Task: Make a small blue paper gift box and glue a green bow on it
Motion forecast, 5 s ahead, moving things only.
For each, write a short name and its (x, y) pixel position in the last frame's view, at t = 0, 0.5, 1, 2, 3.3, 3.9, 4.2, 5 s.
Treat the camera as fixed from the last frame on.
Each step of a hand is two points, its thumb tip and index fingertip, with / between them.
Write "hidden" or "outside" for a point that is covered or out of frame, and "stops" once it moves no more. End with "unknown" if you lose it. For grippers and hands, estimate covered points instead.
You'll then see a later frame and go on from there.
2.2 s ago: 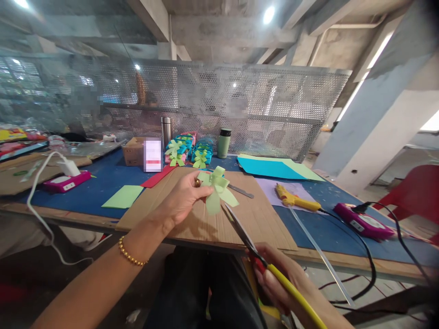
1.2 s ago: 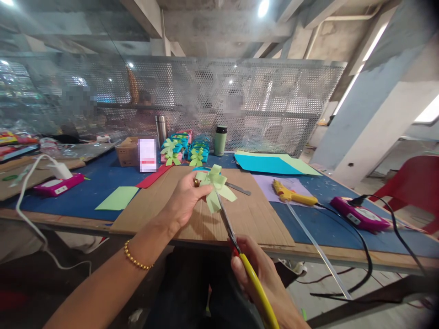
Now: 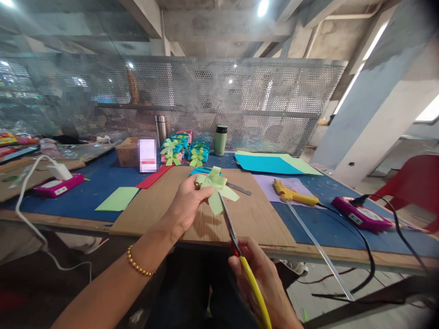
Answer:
light green paper bow: (217, 185) (214, 183) (217, 191) (219, 193) (221, 195) (221, 196) (222, 196) (219, 192)
scissors with red and yellow handles: (237, 249) (243, 254) (247, 255) (254, 261) (256, 262) (257, 261) (256, 262) (244, 255)
left hand: (218, 188)/(213, 180) (217, 185)/(213, 178) (221, 194)/(217, 186) (220, 199)/(218, 188) (225, 201)/(222, 187) (226, 200)/(226, 188) (225, 199)/(226, 187) (224, 194)/(220, 184)
right hand: (225, 253)/(229, 254) (235, 257)/(233, 257) (240, 265)/(238, 259) (244, 274)/(243, 262) (248, 275)/(243, 261) (251, 277)/(244, 261) (248, 275)/(243, 262) (238, 260)/(237, 258)

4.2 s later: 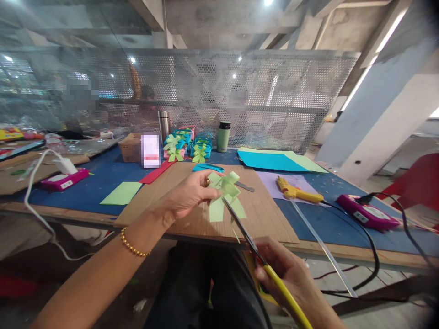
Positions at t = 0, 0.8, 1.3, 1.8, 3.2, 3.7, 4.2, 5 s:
light green paper bow: (226, 192) (223, 188) (224, 190) (214, 184) (217, 205) (208, 185) (222, 197) (227, 218)
scissors with red and yellow handles: (259, 257) (247, 250) (246, 247) (241, 247) (236, 244) hidden hidden (257, 286)
left hand: (229, 195)/(230, 183) (228, 189)/(224, 180) (229, 192)/(225, 184) (220, 184)/(214, 176) (223, 205)/(215, 197) (211, 187)/(207, 180) (220, 201)/(225, 193) (223, 220)/(235, 210)
right hand: (251, 269)/(246, 257) (241, 254)/(239, 253) (238, 253)/(237, 253) (241, 252)/(228, 251) (232, 239)/(220, 252) unknown

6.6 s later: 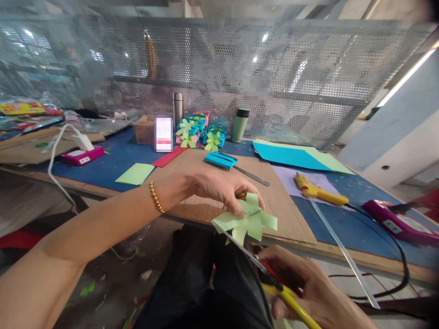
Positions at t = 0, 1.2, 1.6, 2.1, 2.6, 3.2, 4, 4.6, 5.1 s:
light green paper bow: (248, 218) (252, 219) (253, 215) (233, 174) (220, 157) (213, 152) hidden hidden (194, 160)
scissors with red and yellow handles: (270, 276) (269, 278) (270, 283) (296, 243) (280, 205) (280, 205) (314, 218) stops
small blue paper box: (221, 161) (221, 161) (221, 161) (221, 161) (221, 161) (221, 161) (221, 161) (225, 157) (236, 153)
left hand: (239, 220)/(266, 220) (241, 221)/(269, 221) (239, 216)/(267, 212) (226, 181)/(229, 175) (219, 163)/(220, 152) (213, 157)/(211, 144) unknown
right hand: (262, 303)/(258, 277) (268, 309)/(253, 277) (261, 315)/(254, 280) (289, 251)/(288, 240) (285, 212)/(285, 207) (286, 209)/(287, 213) (248, 184)/(247, 192) (236, 155)/(234, 169) (245, 153)/(231, 156)

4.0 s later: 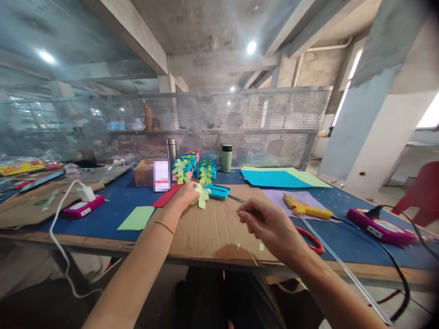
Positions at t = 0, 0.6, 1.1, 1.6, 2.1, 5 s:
yellow hot glue gun: (304, 209) (304, 209) (304, 209) (304, 209) (304, 209) (295, 195)
right hand: (239, 213)/(240, 220) (226, 188)/(227, 200) (233, 186)/(222, 189) (241, 182)/(227, 187) (238, 184)/(225, 189) (305, 203)/(296, 196)

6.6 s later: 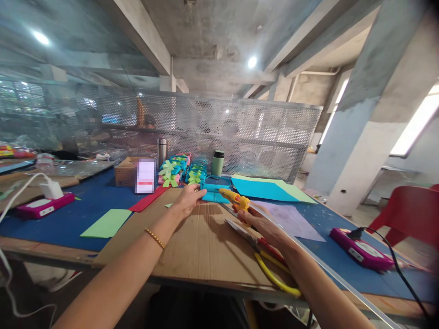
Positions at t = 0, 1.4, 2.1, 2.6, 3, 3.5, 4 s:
light green paper bow: (169, 206) (169, 206) (169, 206) (169, 206) (169, 206) (162, 203) (192, 195)
small blue paper box: (215, 193) (216, 193) (212, 189) (184, 171) (185, 171) (194, 175) (204, 179)
yellow hot glue gun: (237, 200) (237, 201) (239, 200) (263, 212) (278, 220) stops
left hand: (211, 191)/(206, 189) (210, 190)/(206, 189) (203, 181)/(203, 182) (180, 170)/(177, 167) (176, 162)/(177, 163) unknown

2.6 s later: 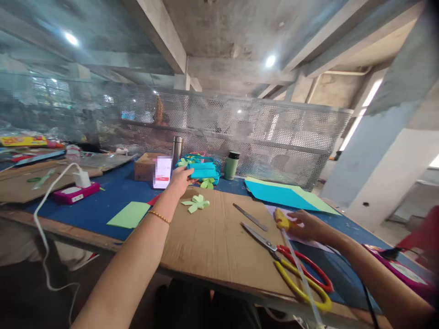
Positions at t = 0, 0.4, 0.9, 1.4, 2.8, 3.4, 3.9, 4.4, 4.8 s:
light green paper bow: (197, 203) (197, 203) (187, 201) (236, 199) (267, 202) stops
small blue paper box: (202, 171) (202, 171) (212, 175) (222, 181) (230, 194) stops
yellow hot glue gun: (284, 220) (299, 229) stops

